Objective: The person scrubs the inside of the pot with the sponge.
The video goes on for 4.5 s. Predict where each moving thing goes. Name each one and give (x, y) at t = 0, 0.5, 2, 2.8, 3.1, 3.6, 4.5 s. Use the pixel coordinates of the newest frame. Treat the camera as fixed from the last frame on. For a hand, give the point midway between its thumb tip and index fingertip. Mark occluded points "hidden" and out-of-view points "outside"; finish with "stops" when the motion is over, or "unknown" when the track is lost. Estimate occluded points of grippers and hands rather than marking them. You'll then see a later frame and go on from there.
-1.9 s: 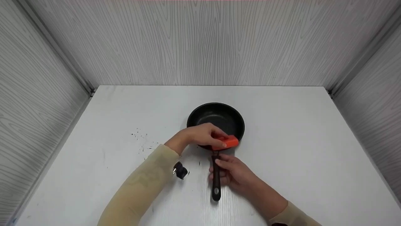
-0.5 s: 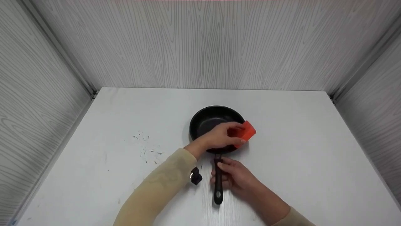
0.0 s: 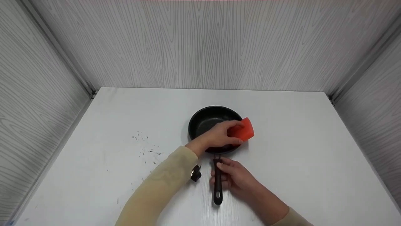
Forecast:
orange sponge: (242, 131) (241, 129) (234, 123) (232, 120) (232, 119) (229, 118) (223, 113)
left hand: (242, 130) (239, 129) (232, 123) (228, 119) (227, 118) (223, 114) (217, 111)

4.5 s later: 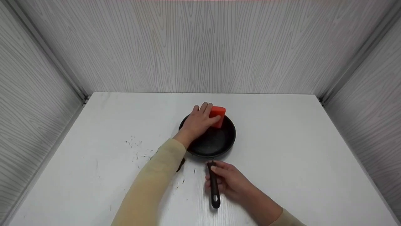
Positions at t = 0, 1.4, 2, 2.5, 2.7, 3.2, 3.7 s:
orange sponge: (217, 116) (204, 113) (200, 114) (196, 115) (195, 115) (192, 118) (191, 120)
left hand: (210, 114) (198, 111) (195, 113) (191, 115) (190, 116) (187, 120) (185, 120)

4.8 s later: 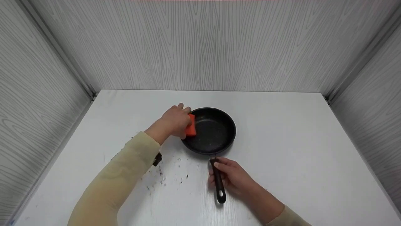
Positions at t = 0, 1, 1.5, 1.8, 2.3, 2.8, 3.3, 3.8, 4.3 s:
orange sponge: (190, 125) (189, 134) (190, 137) (191, 139) (191, 141) (192, 142) (194, 144) (195, 146) (201, 148)
left hand: (183, 128) (183, 134) (184, 135) (185, 136) (185, 139) (186, 141) (189, 143) (190, 145) (195, 146)

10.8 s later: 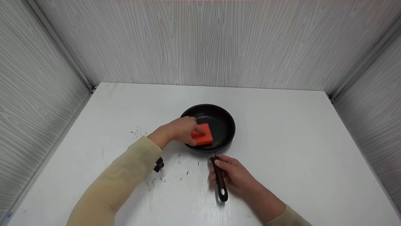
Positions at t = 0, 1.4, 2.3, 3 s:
orange sponge: (202, 134) (213, 138) (218, 130) (209, 123)
left hand: (198, 135) (207, 139) (214, 131) (205, 124)

